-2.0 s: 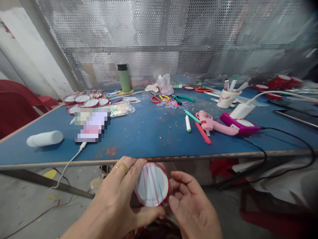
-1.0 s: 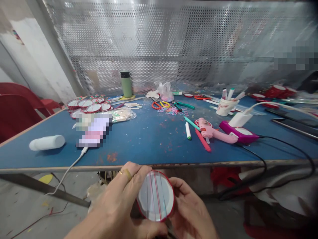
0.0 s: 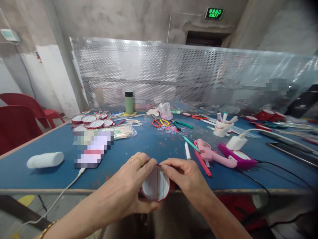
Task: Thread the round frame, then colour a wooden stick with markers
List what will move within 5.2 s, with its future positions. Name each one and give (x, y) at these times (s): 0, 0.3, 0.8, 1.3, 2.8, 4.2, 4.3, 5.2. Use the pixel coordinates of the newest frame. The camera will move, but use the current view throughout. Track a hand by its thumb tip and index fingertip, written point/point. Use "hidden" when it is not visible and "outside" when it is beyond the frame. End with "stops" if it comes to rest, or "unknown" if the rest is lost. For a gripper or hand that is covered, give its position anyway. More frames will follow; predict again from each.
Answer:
round red-and-white threaded frame: (156, 183) (156, 176) (154, 163) (154, 156) (149, 144) stops
left hand: (154, 199)/(160, 166) (156, 192)/(160, 165) (156, 176)/(159, 153) (155, 168)/(156, 148) (143, 137)/(147, 138) (144, 134)/(146, 134) (143, 132)/(146, 132) (148, 133)/(147, 134)
right hand: (161, 164)/(159, 176) (161, 159)/(159, 170) (157, 149)/(156, 158) (156, 143)/(158, 153) (153, 133)/(150, 140) (155, 132)/(152, 139) stops

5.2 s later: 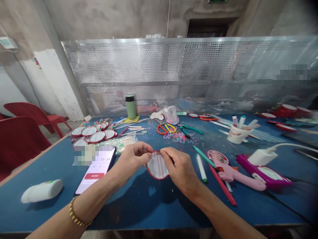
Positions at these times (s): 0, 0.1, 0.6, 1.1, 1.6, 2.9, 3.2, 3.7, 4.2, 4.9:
round red-and-white threaded frame: (158, 165) (158, 165) (157, 165) (158, 164) (157, 163) (155, 166) (155, 167) (157, 166) (156, 165) (163, 153)
left hand: (154, 154)/(154, 155) (154, 154)/(153, 154) (153, 155)/(152, 155) (153, 157)/(155, 155) (150, 153)/(154, 155) (148, 152)/(149, 155) (148, 152)/(150, 155) (147, 153)/(152, 151) (154, 152)/(153, 158) (158, 160)/(157, 162)
right hand: (163, 151)/(159, 158) (163, 151)/(159, 158) (162, 152)/(159, 160) (162, 151)/(160, 159) (162, 151)/(160, 159) (160, 154)/(160, 166) (160, 154)/(159, 165) (161, 153)/(159, 162) (163, 152)/(161, 163) (174, 144)/(169, 150)

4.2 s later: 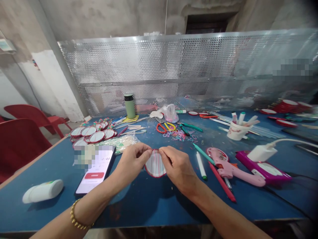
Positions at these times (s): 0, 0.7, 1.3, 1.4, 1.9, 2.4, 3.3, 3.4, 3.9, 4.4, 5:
round red-and-white threaded frame: (156, 163) (162, 151) (162, 153) (162, 154) (162, 152) (163, 152) (162, 152) (163, 152) (160, 156) (155, 162) (153, 163)
left hand: (153, 150)/(153, 156) (157, 158)/(156, 160) (155, 160)/(155, 163) (155, 160)/(156, 164) (155, 158)/(154, 165) (156, 159)/(156, 168) (156, 161)/(155, 167) (156, 160)/(155, 167) (150, 152)/(150, 159) (148, 153)/(148, 165) (145, 153)/(149, 154)
right hand: (162, 151)/(160, 161) (173, 143)/(168, 149) (171, 144)/(167, 150) (171, 144)/(166, 151) (173, 144)/(168, 148) (174, 143)/(168, 147) (173, 144)/(169, 149) (173, 144)/(169, 149) (169, 146)/(165, 153) (161, 149)/(157, 157) (159, 155)/(157, 161)

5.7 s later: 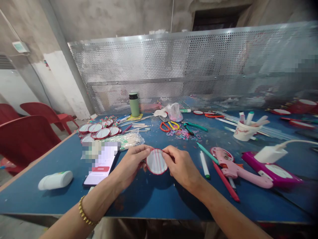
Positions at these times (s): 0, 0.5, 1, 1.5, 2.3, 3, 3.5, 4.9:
round red-and-white threaded frame: (157, 161) (158, 162) (158, 162) (160, 160) (160, 160) (161, 159) (161, 160) (161, 154)
left hand: (154, 150)/(156, 155) (153, 147)/(154, 155) (154, 146)/(155, 155) (152, 143)/(154, 157) (153, 144)/(156, 159) (150, 142)/(156, 158) (152, 144)/(156, 159) (146, 160)/(154, 150)
right hand: (164, 152)/(161, 158) (164, 151)/(160, 157) (164, 151)/(160, 156) (166, 149)/(162, 154) (166, 149)/(161, 153) (167, 148)/(162, 152) (167, 148)/(162, 153) (182, 159)/(166, 151)

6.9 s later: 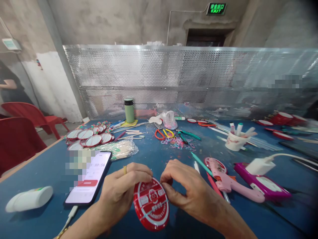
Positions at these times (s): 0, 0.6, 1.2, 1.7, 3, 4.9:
round red-and-white threaded frame: (152, 204) (152, 205) (151, 203) (150, 198) (151, 172) (144, 173)
left hand: (145, 178)/(154, 182) (144, 178)/(154, 183) (143, 176)/(153, 182) (138, 175)/(151, 180) (146, 173)/(144, 177) (143, 176)/(149, 163)
right hand: (164, 182)/(166, 188) (165, 183)/(167, 189) (162, 181)/(164, 188) (166, 177)/(164, 184) (162, 168)/(159, 165) unknown

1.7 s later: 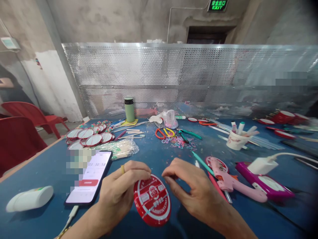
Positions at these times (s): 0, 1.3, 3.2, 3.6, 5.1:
round red-and-white threaded frame: (152, 200) (152, 172) (145, 173) (149, 179) (158, 151)
left hand: (139, 175)/(152, 180) (147, 173)/(145, 177) (144, 176)/(150, 163) (144, 180)/(150, 165) (146, 147)/(146, 144)
right hand: (167, 177)/(165, 184) (163, 167)/(160, 165) unknown

